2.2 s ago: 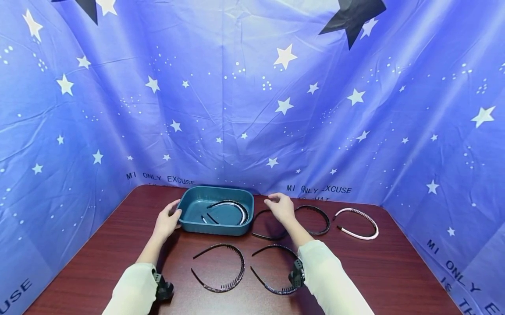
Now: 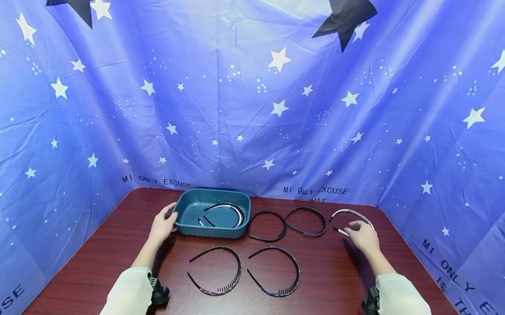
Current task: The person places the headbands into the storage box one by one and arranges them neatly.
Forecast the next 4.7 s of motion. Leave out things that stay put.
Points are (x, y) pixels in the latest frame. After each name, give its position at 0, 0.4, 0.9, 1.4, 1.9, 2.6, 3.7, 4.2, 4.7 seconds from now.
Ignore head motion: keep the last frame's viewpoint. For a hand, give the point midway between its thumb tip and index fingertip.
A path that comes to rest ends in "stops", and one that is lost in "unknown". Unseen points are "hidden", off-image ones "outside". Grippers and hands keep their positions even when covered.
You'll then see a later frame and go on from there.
pale pink toothed headband: (353, 223) (353, 223) (353, 223) (352, 224) (351, 224) (355, 226) (343, 217) (333, 214) (320, 212)
right hand: (354, 228) (358, 235) (358, 239) (358, 241) (363, 242) (360, 242) (348, 232) (338, 230) (326, 229)

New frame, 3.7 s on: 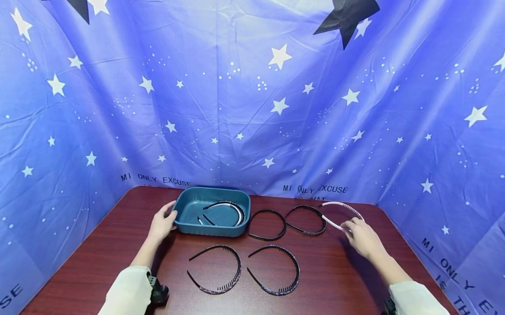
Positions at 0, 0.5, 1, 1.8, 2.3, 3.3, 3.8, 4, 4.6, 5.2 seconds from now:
pale pink toothed headband: (343, 216) (333, 213) (321, 211) (302, 208) (292, 207) (277, 206) (268, 205) (264, 205) (253, 204) (245, 204)
right hand: (348, 231) (338, 229) (327, 228) (309, 223) (298, 223) (280, 221) (272, 220) (267, 220) (254, 219) (247, 218)

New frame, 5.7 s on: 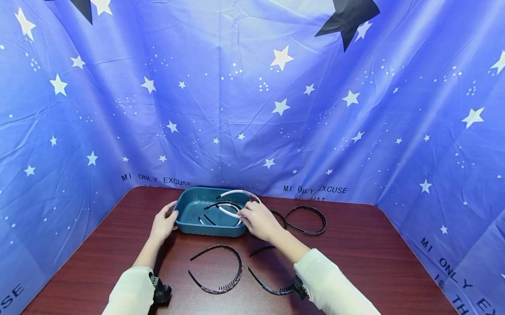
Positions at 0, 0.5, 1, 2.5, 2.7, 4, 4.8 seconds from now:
pale pink toothed headband: (239, 204) (232, 205) (226, 208) (225, 211) stops
right hand: (242, 219) (233, 220) (228, 222) (228, 222) (228, 222) (229, 219) (248, 213)

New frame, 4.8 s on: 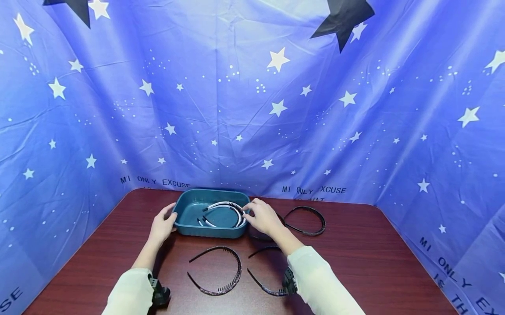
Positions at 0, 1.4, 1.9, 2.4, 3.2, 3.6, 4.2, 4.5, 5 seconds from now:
right hand: (246, 214) (299, 223) (312, 229) (317, 231) (315, 235) (316, 236) (317, 237) (318, 234) (318, 229)

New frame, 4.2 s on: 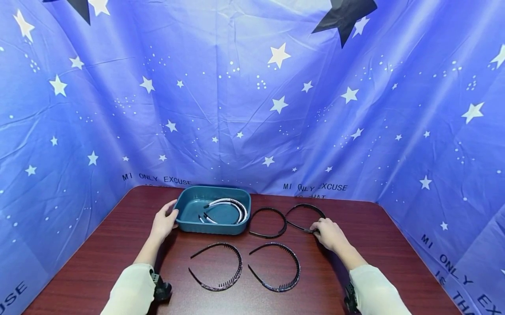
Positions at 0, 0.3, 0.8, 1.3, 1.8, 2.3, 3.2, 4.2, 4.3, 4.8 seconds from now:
black toothed headband: (307, 218) (308, 217) (309, 214) (303, 210) (293, 208) (283, 206) (270, 202) (253, 201) (252, 201) (244, 201)
right hand: (318, 234) (319, 231) (319, 227) (312, 223) (302, 220) (291, 218) (277, 214) (260, 214) (259, 213) (251, 213)

